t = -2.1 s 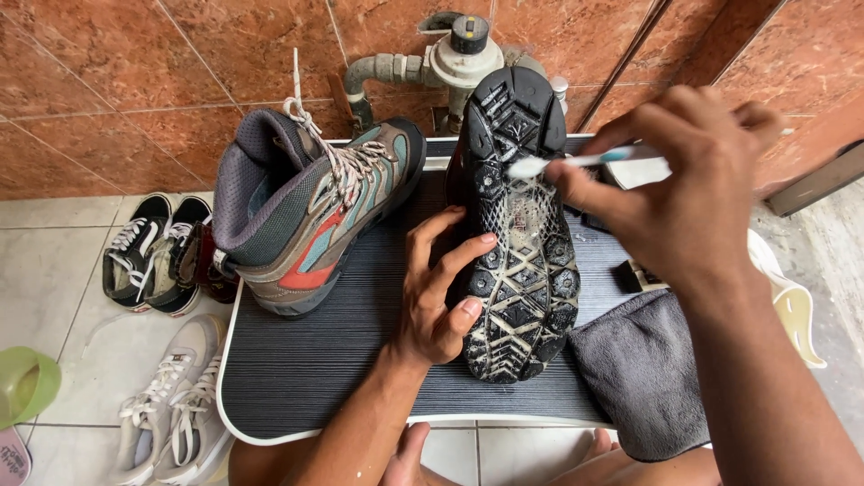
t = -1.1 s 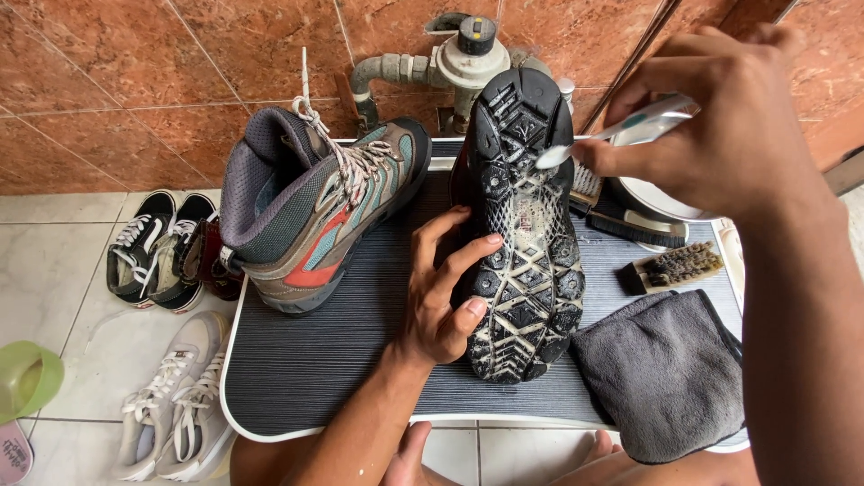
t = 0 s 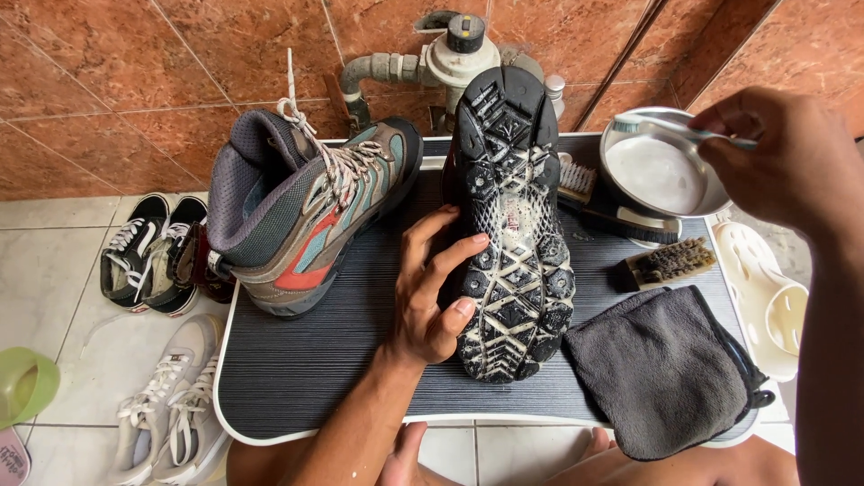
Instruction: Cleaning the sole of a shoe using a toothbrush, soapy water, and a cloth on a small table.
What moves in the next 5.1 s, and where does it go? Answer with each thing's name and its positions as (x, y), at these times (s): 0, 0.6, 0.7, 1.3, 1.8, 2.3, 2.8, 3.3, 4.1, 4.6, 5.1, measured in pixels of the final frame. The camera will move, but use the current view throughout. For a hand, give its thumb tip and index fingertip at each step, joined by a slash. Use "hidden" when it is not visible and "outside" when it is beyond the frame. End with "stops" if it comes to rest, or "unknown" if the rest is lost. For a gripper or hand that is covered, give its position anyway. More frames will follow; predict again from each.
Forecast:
white and teal toothbrush: (702, 135) (686, 197) (690, 188) (695, 189) (679, 209) (644, 212) (602, 217) (595, 189) (605, 229) (576, 269) (608, 269)
left hand: (472, 304)/(486, 239) (480, 308)/(488, 238) (478, 307)/(489, 240) (478, 310)/(491, 238) (478, 308)/(492, 238) (475, 307)/(490, 237) (476, 308)/(461, 221) (476, 309)/(468, 221) (475, 306)/(489, 238) stops
right hand: (707, 147)/(710, 130) (687, 205)/(690, 192) (697, 199)/(696, 185) (703, 203)/(708, 178) (684, 217)/(686, 205) (662, 238)/(635, 211) (542, 232)/(582, 228) (517, 204)/(582, 187) (530, 274)/(594, 237) (517, 302)/(560, 273) (530, 306)/(594, 270)

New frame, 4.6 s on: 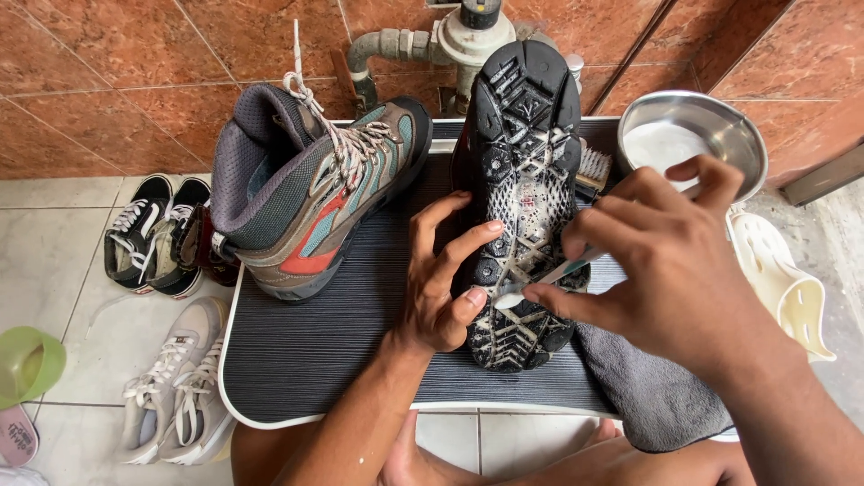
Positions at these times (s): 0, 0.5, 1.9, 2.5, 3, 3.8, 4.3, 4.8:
white and teal toothbrush: (589, 258) (622, 257) (653, 321) (609, 304) (594, 312) (601, 309) (608, 312) (641, 244)
left hand: (483, 293)/(499, 224) (484, 290)/(505, 224) (485, 295)/(505, 227) (479, 271)/(487, 193) (499, 195)/(469, 89) (501, 239)/(468, 109) (503, 231)/(505, 143) (497, 240)/(512, 150)
right hand: (527, 291)/(572, 261) (540, 295)/(608, 259) (575, 316)/(637, 322) (565, 305)/(592, 283) (549, 312)/(580, 283) (566, 311)/(594, 299) (556, 329)/(596, 311) (564, 251)/(637, 230)

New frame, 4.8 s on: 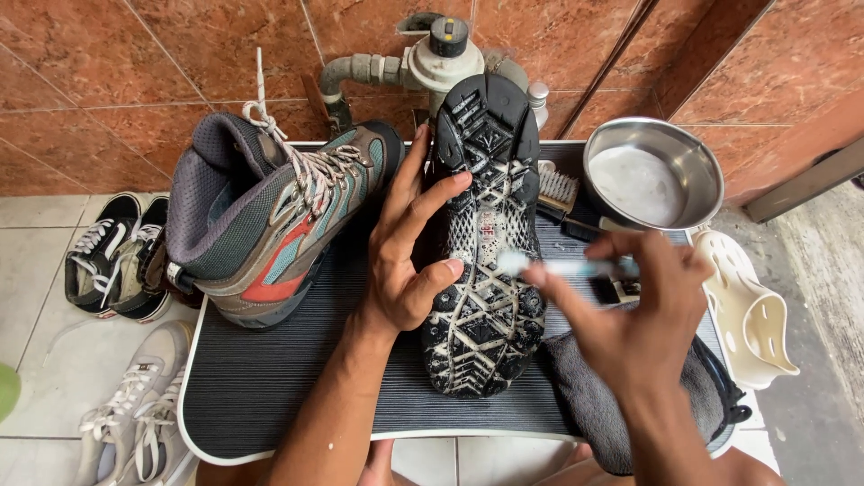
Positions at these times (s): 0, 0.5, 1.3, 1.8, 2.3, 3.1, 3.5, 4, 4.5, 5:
white and teal toothbrush: (599, 269) (585, 204) (583, 203) (572, 215) (578, 203) (578, 228) (588, 207) (590, 212) (579, 218) (577, 229)
right hand: (526, 275)/(595, 255) (486, 223)/(554, 190) (480, 224)/(544, 181) (479, 244)/(546, 222) (482, 235)/(543, 179) (495, 261)/(554, 237) (493, 231)/(557, 202) (506, 238)/(567, 223) (494, 249)/(557, 228) (498, 265)/(552, 239)

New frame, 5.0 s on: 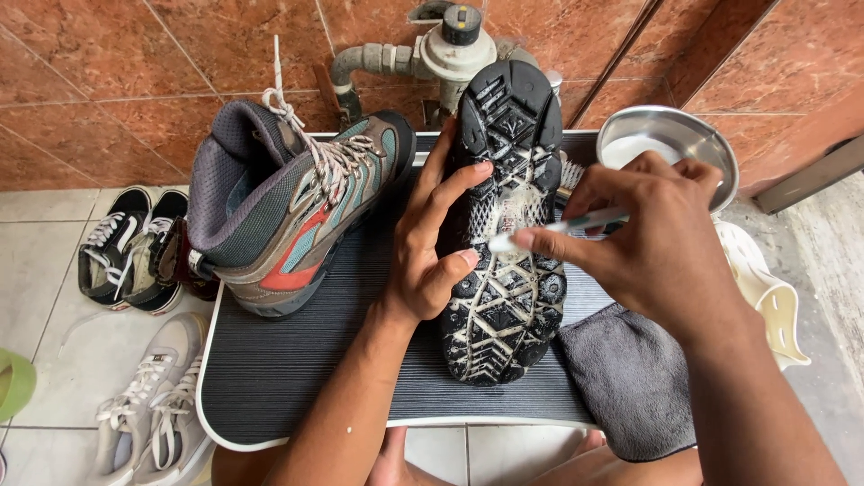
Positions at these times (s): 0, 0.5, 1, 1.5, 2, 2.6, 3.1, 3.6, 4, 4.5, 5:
white and teal toothbrush: (594, 220) (594, 228) (631, 207) (613, 210) (685, 166) (688, 174) (677, 182) (694, 217) (674, 213) (601, 156) (592, 128)
left hand: (474, 260)/(490, 167) (474, 261)/(490, 170) (474, 261)/(490, 170) (473, 263)/(488, 171) (473, 257)/(486, 168) (469, 258)/(462, 159) (470, 259)/(458, 161) (473, 258)/(459, 157) (472, 246)/(454, 154) stops
right hand: (514, 255)/(568, 230) (511, 264)/(572, 244) (563, 208)/(602, 218) (559, 218)/(590, 225) (711, 174)/(705, 169) (703, 179)/(710, 171) (684, 179)/(677, 193) (710, 227)/(706, 226) (682, 229)/(674, 209) (512, 156)/(575, 165) (494, 149)/(576, 121)

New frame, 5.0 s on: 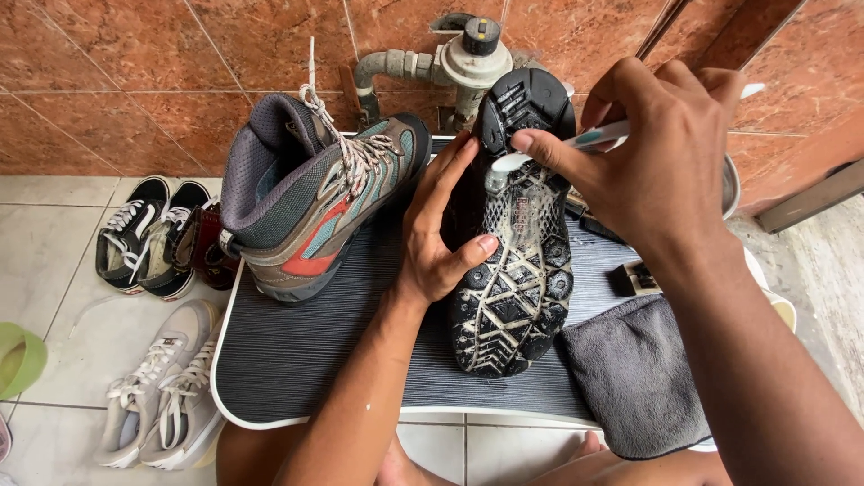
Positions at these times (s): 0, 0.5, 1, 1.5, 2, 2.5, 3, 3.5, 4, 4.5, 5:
white and teal toothbrush: (607, 132) (623, 182) (627, 223) (601, 238) (565, 247) (543, 268) (565, 320) (608, 310) (614, 256) (622, 187) (611, 120)
right hand: (514, 148)/(592, 125) (524, 189)/(594, 171) (542, 234)/(611, 224) (516, 252)/(581, 231) (481, 261)/(545, 241) (475, 286)/(538, 261) (501, 329)/(566, 316) (527, 313)/(603, 307) (530, 249)/(605, 251) (536, 159)/(605, 176) (517, 97)/(588, 103)

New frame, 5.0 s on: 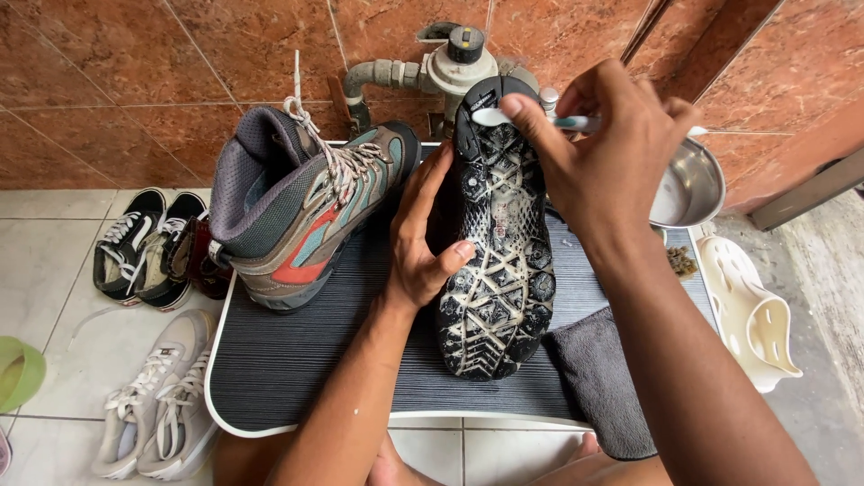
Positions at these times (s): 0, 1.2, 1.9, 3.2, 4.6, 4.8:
white and teal toothbrush: (583, 123) (586, 104) (566, 98) (610, 89) (624, 140) (637, 124)
left hand: (468, 250)/(451, 153) (466, 242)/(443, 134) (475, 226)/(448, 123) (481, 222)/(457, 121) stops
right hand: (493, 102)/(562, 107) (491, 105)/(562, 98) (472, 108)/(545, 91) (525, 58)/(600, 59) (554, 151)/(609, 143) (558, 109)/(628, 117)

